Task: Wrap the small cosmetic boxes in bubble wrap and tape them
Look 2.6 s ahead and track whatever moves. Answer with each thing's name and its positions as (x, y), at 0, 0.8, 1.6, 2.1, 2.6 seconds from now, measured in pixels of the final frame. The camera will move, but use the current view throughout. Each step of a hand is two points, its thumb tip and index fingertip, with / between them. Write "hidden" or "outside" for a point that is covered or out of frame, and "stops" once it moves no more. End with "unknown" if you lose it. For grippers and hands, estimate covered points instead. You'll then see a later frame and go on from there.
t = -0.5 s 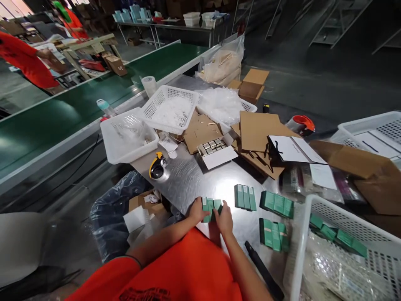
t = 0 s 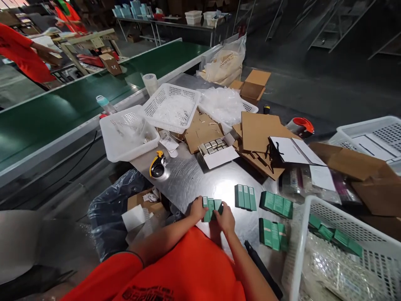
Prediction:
left hand: (206, 209)/(203, 202) (215, 210)/(205, 193) (212, 209)/(207, 197) (214, 209)/(205, 196) (219, 209)/(214, 205)

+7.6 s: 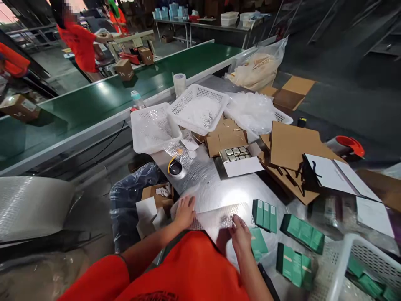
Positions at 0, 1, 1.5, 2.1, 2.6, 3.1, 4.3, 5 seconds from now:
bunch of small green cosmetic boxes: (257, 243) (257, 243) (257, 243) (251, 237) (250, 236) (229, 204) (222, 202) (221, 203)
strip of clear bubble wrap: (214, 219) (225, 193) (176, 199) (201, 198) (207, 199) (208, 202) (205, 205) (205, 205)
left hand: (194, 212)/(195, 198) (198, 190)/(205, 186) (194, 212)/(201, 202) (201, 210)/(217, 206) (203, 212)/(219, 207) (209, 216)/(218, 207) (207, 213)/(212, 205) (209, 209)/(212, 205)
right hand: (235, 214)/(236, 217) (258, 198)/(260, 202) (246, 208)/(243, 209) (246, 243)/(253, 240) (246, 243)/(252, 242) (226, 210)/(232, 208) (220, 208)/(226, 206) (220, 207)/(226, 208)

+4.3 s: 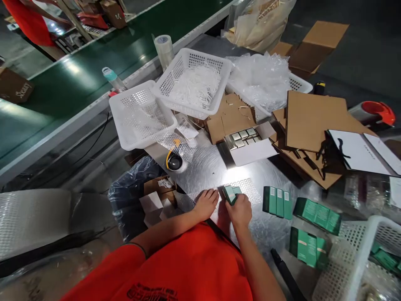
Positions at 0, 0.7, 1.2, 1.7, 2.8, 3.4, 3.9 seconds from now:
left hand: (216, 206)/(220, 196) (217, 201)/(220, 196) (223, 196)/(221, 192) (215, 198)/(218, 185) (214, 195)/(220, 185) (226, 190)/(221, 192) (230, 198)/(223, 191)
right hand: (229, 200)/(236, 197) (229, 199)/(236, 199) (249, 198)/(250, 196) (242, 210)/(244, 208) unknown

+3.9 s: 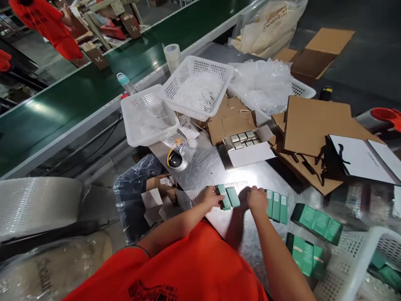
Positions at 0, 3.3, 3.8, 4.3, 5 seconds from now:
bunch of small green cosmetic boxes: (228, 197) (223, 194) (221, 195) (219, 194) (223, 193)
strip of clear bubble wrap: (212, 195) (204, 198) (203, 198) (203, 198) (200, 198)
left hand: (225, 197)/(219, 191) (223, 193)/(221, 197) (222, 193)/(218, 196) (216, 195)/(212, 195) (217, 196)/(220, 195)
right hand: (250, 192)/(251, 191) (228, 198)/(230, 193) (217, 199)/(226, 192) (216, 197)/(227, 194) (228, 197)/(230, 195)

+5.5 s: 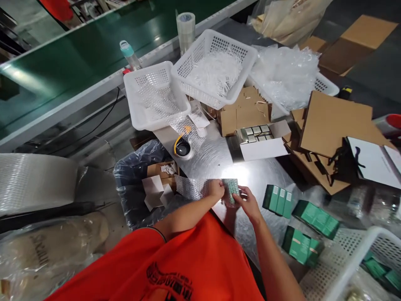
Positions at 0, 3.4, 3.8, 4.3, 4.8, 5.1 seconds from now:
bunch of small green cosmetic boxes: (231, 190) (235, 186) (227, 185) (219, 181) (215, 177) (221, 181)
strip of clear bubble wrap: (207, 188) (226, 186) (217, 184) (214, 181) (213, 177) (221, 181)
left hand: (222, 188)/(225, 189) (224, 189)/(226, 187) (202, 181)/(196, 173) (209, 180)/(210, 182) (215, 181)/(212, 178) (220, 192)/(223, 192)
right hand: (233, 192)/(236, 188) (223, 190)/(240, 188) (216, 187)/(236, 184) (217, 185)/(228, 178) (213, 185)/(219, 177) (227, 193)/(227, 196)

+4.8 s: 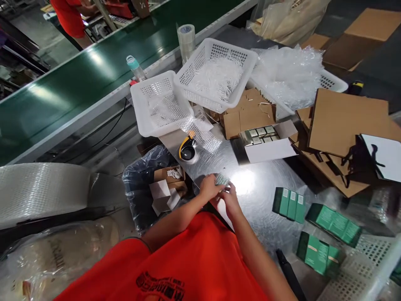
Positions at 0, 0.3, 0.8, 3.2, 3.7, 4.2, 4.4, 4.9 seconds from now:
bunch of small green cosmetic boxes: (221, 181) (226, 185) (221, 191) hidden (226, 192) (221, 190) stops
strip of clear bubble wrap: (218, 181) (226, 185) (221, 191) hidden (226, 192) (221, 190) stops
yellow tape dispenser: (187, 149) (187, 149) (187, 149) (184, 166) (286, 247) (230, 218) (226, 215) (223, 213)
left hand: (221, 185)/(217, 182) (227, 196)/(230, 196) (218, 204)/(224, 204) unknown
right hand: (219, 190)/(225, 181) (233, 197)/(233, 201) (276, 255)/(277, 253) (186, 162)/(186, 167) (297, 251)/(290, 250) (237, 227)/(231, 230) (231, 223)/(226, 224) (225, 223)/(220, 222)

